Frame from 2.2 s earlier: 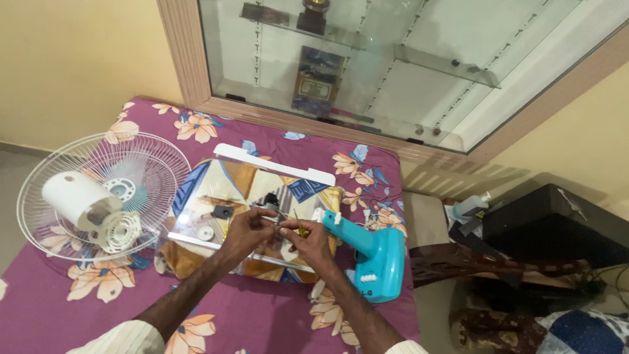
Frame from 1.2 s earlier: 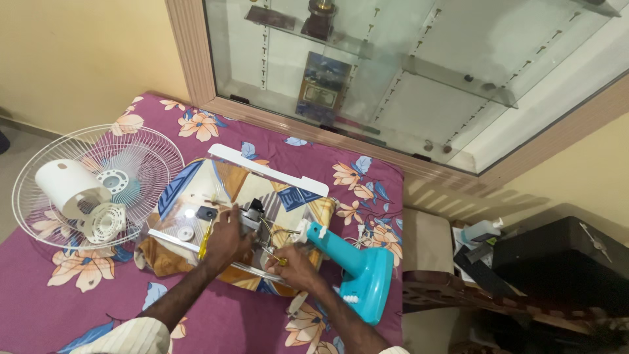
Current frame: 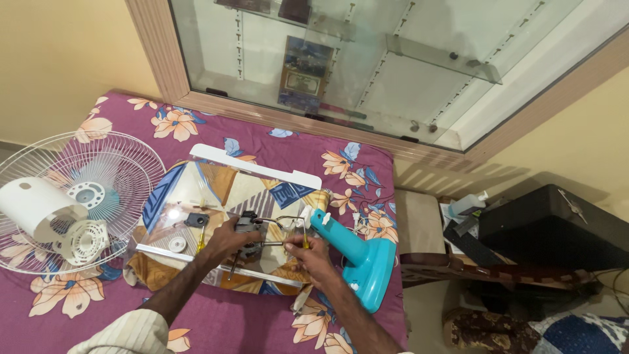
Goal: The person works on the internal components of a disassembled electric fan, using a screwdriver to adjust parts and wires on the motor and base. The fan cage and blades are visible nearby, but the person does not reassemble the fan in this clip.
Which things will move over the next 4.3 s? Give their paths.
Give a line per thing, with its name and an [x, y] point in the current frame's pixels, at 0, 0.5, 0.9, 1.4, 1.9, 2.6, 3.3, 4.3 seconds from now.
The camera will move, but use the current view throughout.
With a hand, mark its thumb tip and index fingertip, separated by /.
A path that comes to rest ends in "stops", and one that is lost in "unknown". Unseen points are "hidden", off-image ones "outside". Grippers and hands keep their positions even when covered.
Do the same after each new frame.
yellow-handled screwdriver: [305, 239] [304, 240] [302, 237] [298, 238] [298, 253] [280, 263] [309, 234] [300, 237]
right hand: [288, 247]/[287, 245] [283, 246]/[284, 241] [285, 238]/[281, 236] [284, 237]/[279, 229] [282, 256]/[281, 248] [267, 267]/[269, 264] [286, 235]/[285, 229] [276, 241]/[280, 233]

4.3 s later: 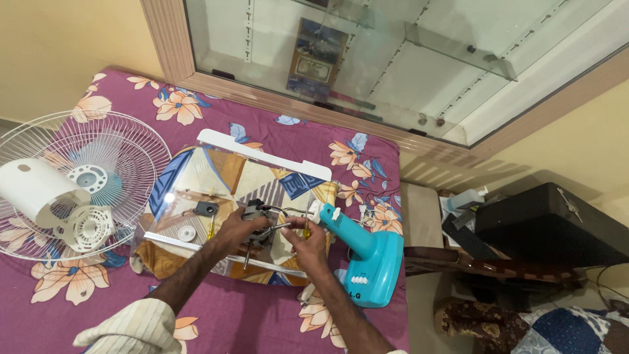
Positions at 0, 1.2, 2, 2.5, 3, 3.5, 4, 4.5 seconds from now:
turquoise fan base: [370, 253] [370, 253] [369, 252] [365, 264] [383, 251] [388, 248] [390, 242] [382, 240]
left hand: [268, 223]/[255, 216] [273, 228]/[254, 218] [273, 230]/[255, 218] [275, 230]/[257, 218] [281, 235]/[261, 216] [284, 236]/[264, 215] [281, 239]/[265, 220] [288, 227]/[266, 218]
right hand: [283, 231]/[286, 222] [277, 241]/[277, 232] [321, 239]/[340, 216] [321, 261]/[331, 233] [331, 246]/[340, 221] [335, 244]/[342, 216] [337, 242]/[336, 216] [331, 240]/[330, 217]

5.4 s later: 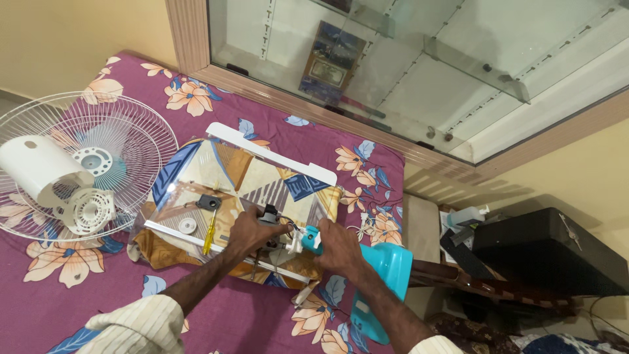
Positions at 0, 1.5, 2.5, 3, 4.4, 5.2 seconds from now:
metal fan motor: [268, 225] [263, 205] [260, 225] [262, 223] stops
turquoise fan base: [371, 269] [363, 263] [358, 264] [360, 260] [358, 256] [357, 254]
left hand: [289, 230]/[269, 221] [283, 210]/[255, 196] [274, 227]/[262, 213] [275, 226]/[261, 212] [264, 222]/[255, 206] [264, 220]/[248, 206]
right hand: [316, 256]/[322, 230] [310, 246]/[319, 223] [308, 249]/[314, 231] [303, 248]/[313, 224] [304, 246]/[314, 223] [314, 247]/[321, 217]

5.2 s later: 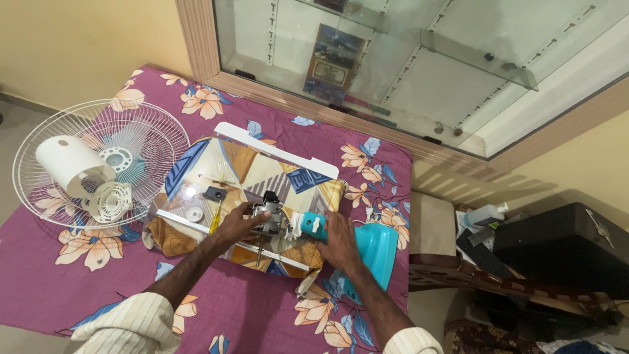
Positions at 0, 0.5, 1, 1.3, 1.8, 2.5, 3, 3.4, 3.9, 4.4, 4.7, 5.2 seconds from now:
left hand: [270, 213]/[256, 202] [263, 215]/[251, 207] [264, 216]/[253, 209] [270, 215]/[253, 202] [273, 214]/[255, 202] [275, 215]/[258, 204] [274, 217]/[260, 207] [290, 227]/[263, 211] [287, 230]/[269, 209] [284, 230]/[268, 211] [282, 234]/[260, 200] [274, 247]/[258, 197]

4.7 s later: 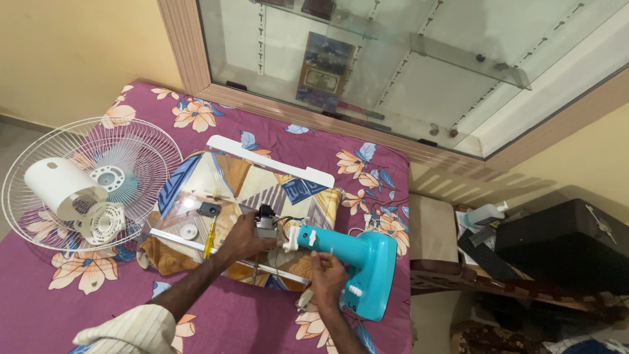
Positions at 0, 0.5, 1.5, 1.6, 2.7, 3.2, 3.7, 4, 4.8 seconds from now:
turquoise fan base: [362, 260] [364, 258] [364, 194] [362, 189] [374, 226] [360, 250] [359, 243] stops
yellow-handled screwdriver: [328, 260] hidden hidden hidden hidden hidden [335, 232] [334, 233] [331, 236]
left hand: [280, 246]/[256, 212] [273, 260]/[254, 209] [279, 241]/[264, 222] [280, 240]/[266, 223] [282, 239]/[254, 210] [274, 244]/[251, 209] [277, 242]/[253, 206] [279, 242]/[251, 204] [266, 254]/[246, 220]
right hand: [312, 251]/[316, 252] [339, 263]/[343, 232] [343, 208]/[323, 173] [337, 208]/[321, 172] [354, 238]/[344, 212] [344, 257]/[335, 223] [342, 249]/[336, 213] [342, 246]/[334, 209] [341, 248]/[333, 217]

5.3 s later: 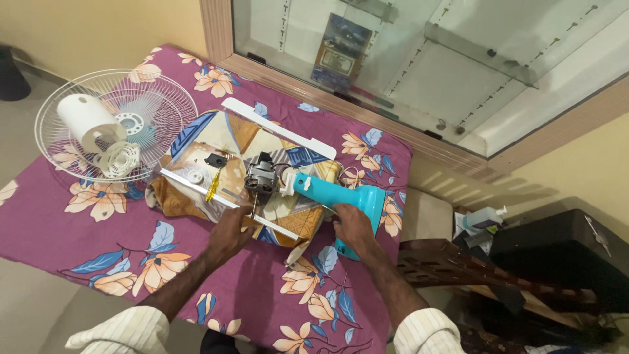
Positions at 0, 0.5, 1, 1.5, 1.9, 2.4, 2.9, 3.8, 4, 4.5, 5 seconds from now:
yellow-handled screwdriver: [330, 210] [306, 207] [285, 205] [257, 199] [246, 206] [256, 208] [281, 210] [300, 214] [302, 213] [304, 209] [305, 205]
left hand: [258, 226]/[253, 203] [254, 232]/[252, 213] [249, 233]/[251, 221] [226, 223]/[233, 215] [212, 215]/[220, 207] [225, 212]/[231, 207] [232, 208]/[232, 197] [234, 203]/[225, 186] [234, 202]/[224, 190] [235, 204]/[238, 197] [230, 204]/[229, 196]
right hand: [332, 222]/[331, 202] [306, 219]/[302, 205] [287, 215]/[286, 205] [258, 203]/[260, 200] [247, 205]/[247, 202] [257, 209]/[255, 202] [280, 214]/[278, 207] [299, 221]/[299, 214] [301, 220]/[302, 213] [303, 214]/[304, 208] [304, 203]/[304, 197]

